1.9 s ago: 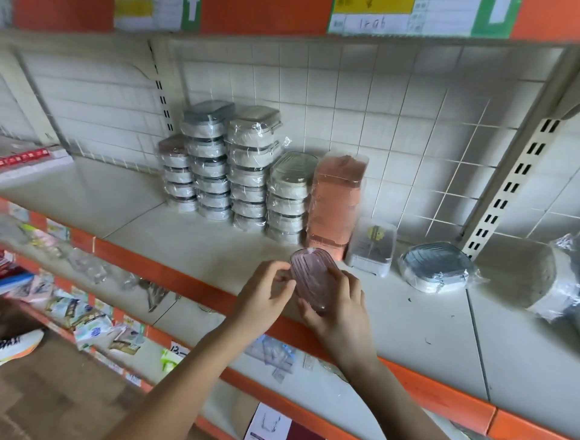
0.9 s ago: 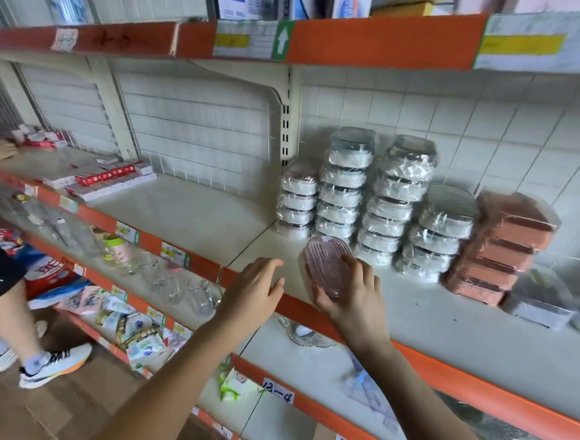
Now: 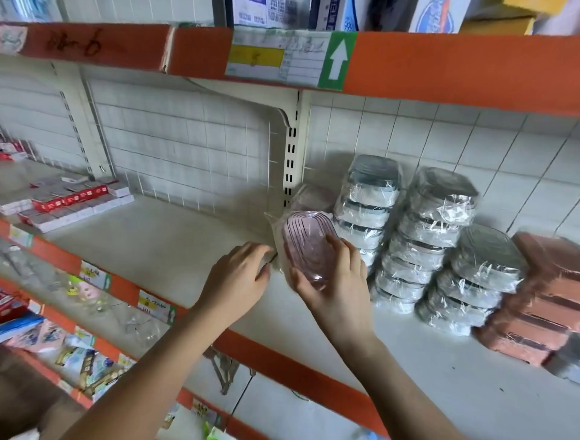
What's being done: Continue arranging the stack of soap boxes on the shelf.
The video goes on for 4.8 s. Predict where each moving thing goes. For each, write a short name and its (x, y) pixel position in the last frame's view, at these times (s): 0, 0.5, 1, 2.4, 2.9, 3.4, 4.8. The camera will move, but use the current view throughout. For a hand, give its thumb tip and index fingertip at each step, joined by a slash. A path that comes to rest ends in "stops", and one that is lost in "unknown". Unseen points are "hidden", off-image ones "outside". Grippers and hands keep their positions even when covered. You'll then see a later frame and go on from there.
purple-lidded soap box: (310, 245) (299, 200) (305, 185) (311, 187) (311, 187) (311, 187) hidden
left hand: (268, 262)/(270, 247) (259, 217)/(268, 206) (275, 202)/(280, 195) (271, 203)/(283, 196) (306, 273)/(316, 275) (435, 373)/(451, 367) outside
right hand: (292, 269)/(325, 235) (267, 207)/(312, 192) (273, 196)/(315, 180) (309, 207)/(323, 200) (337, 274)/(355, 270) (488, 404)/(516, 398) outside

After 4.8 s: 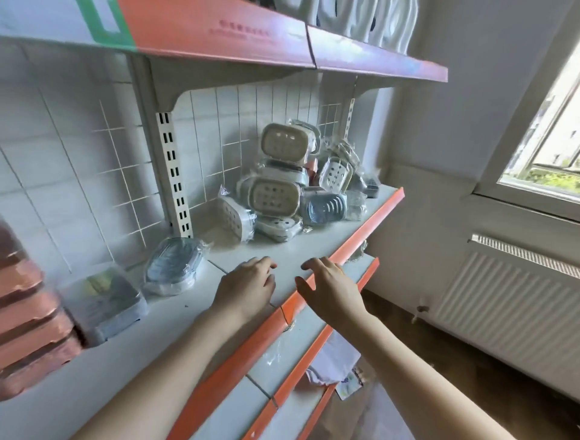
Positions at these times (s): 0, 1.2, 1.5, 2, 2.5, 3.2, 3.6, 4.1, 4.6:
blue-lidded soap box: (236, 218) (239, 202) (241, 216) (250, 254) (232, 284) (240, 272) (227, 284) (139, 345) (94, 376)
green-lidded soap box: (274, 197) (268, 200) (268, 204) (267, 215) (260, 248) (254, 252) (250, 259) (206, 298) (188, 317)
left hand: (271, 270)/(275, 261) (252, 210)/(233, 194) (243, 214)/(225, 203) (232, 251)/(228, 246) (213, 294)/(198, 291) (255, 280)/(214, 281) (235, 296)/(202, 302) (157, 357)/(114, 367) (123, 376)/(81, 393)
right hand: (296, 275)/(304, 263) (281, 199)/(282, 188) (274, 199)/(271, 184) (282, 223)/(275, 201) (272, 275)/(255, 246) (250, 263)/(253, 245) (252, 271)/(248, 248) (209, 318)/(204, 288) (177, 340)/(191, 307)

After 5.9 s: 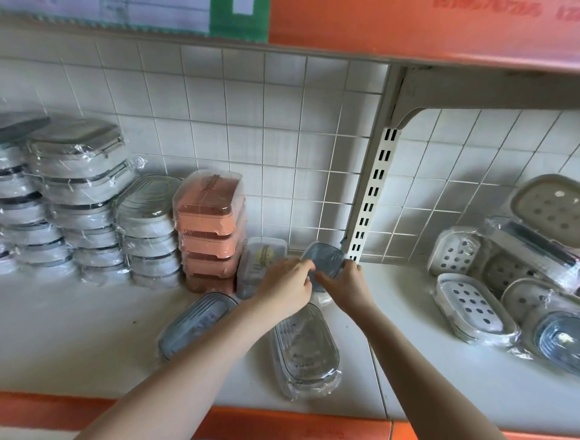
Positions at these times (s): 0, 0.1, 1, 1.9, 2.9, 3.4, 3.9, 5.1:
blue-lidded soap box: (323, 262) (321, 264) (313, 287) stops
blue-lidded soap box: (196, 325) (196, 325) (196, 325) (170, 348) (294, 290) (319, 258) (318, 250) (312, 253)
left hand: (305, 271)/(313, 263) (306, 272)/(314, 267) (247, 283)/(259, 277) (171, 329)/(180, 318) (288, 311)/(288, 272) (306, 273)/(304, 250) (301, 268)/(300, 248) (201, 358)/(213, 336)
right hand: (314, 271)/(336, 266) (316, 275)/(333, 268) (294, 263)/(300, 251) (171, 381)/(231, 307) (281, 328)/(316, 253) (314, 285)/(328, 243) (310, 274)/(324, 239) (272, 354)/(307, 318)

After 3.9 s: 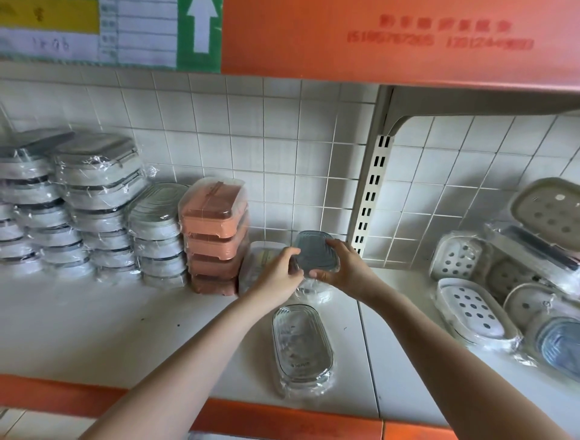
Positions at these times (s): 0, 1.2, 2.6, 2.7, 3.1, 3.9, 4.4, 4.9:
green-lidded soap box: (303, 347) (296, 342) (124, 279) (112, 267) (98, 216) (143, 187) (148, 187) (151, 189)
left hand: (300, 270)/(300, 251) (201, 353)/(214, 333) (78, 306)/(96, 275) (75, 315)/(81, 264) (77, 263)/(77, 196) (124, 199)/(107, 168) (130, 206)/(117, 182) (86, 234)/(107, 231)
right hand: (309, 276)/(324, 242) (268, 351)/(303, 318) (72, 290)/(142, 250) (51, 281)/(131, 242) (32, 252)/(95, 194) (135, 194)/(154, 166) (134, 196)/(157, 176) (135, 204)/(142, 197)

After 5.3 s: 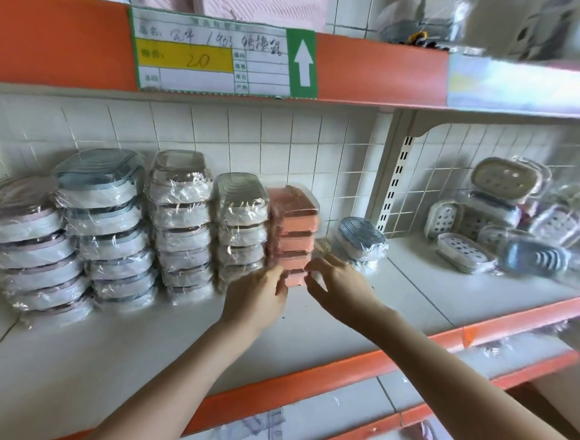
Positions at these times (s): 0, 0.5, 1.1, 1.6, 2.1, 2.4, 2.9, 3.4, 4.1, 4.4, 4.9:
blue-lidded soap box: (494, 207) (494, 207) (494, 207) (494, 207) (494, 207) (494, 207) (494, 207) (490, 202) (508, 207) (483, 213) (445, 271)
purple-lidded soap box: (506, 179) (506, 179) (506, 179) (506, 179) (506, 179) (506, 179) (506, 179) (504, 178) (537, 177) (514, 186) (466, 248)
left hand: (283, 276)/(285, 272) (360, 286)/(362, 280) (503, 292)/(497, 287) (528, 285)/(522, 282) (500, 241)/(500, 244) (505, 226)/(505, 223) (490, 210)/(470, 209) (496, 200)/(464, 200) (496, 200)/(487, 201) (463, 207)/(460, 201) (433, 267)/(418, 259)
right hand: (306, 275)/(306, 267) (404, 288)/(403, 281) (556, 302)/(551, 293) (572, 298)/(567, 291) (536, 254)/(535, 251) (530, 233)/(531, 229) (530, 193)/(538, 185) (506, 183)/(515, 177) (532, 190)/(540, 170) (511, 207)/(521, 177) (474, 264)/(462, 240)

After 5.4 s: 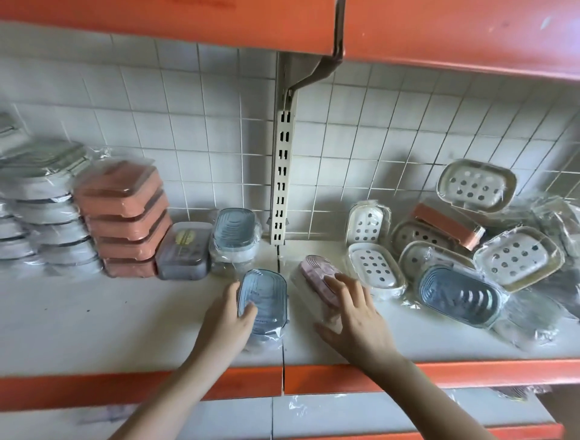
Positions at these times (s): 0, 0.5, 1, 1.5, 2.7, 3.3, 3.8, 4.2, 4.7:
blue-lidded soap box: (263, 303) (263, 294) (259, 298) (243, 304) (171, 307) (157, 310) (152, 304) (193, 237) (226, 217)
purple-lidded soap box: (321, 282) (313, 278) (314, 284) (314, 289) (232, 301) (213, 302) stops
left hand: (249, 303)/(242, 283) (287, 295)/(253, 263) (280, 301)/(246, 278) (260, 306)/(228, 281) (175, 302)/(168, 284) (146, 309)/(150, 299) (132, 309)/(136, 286) (188, 268)/(174, 222) (222, 240)/(212, 210)
right hand: (315, 329)/(325, 282) (299, 288)/(326, 271) (294, 314)/(320, 288) (297, 301)/(315, 273) (228, 307)/(263, 292) (130, 339)/(191, 298) (141, 347)/(187, 291) (190, 274)/(227, 233) (231, 233)/(245, 209)

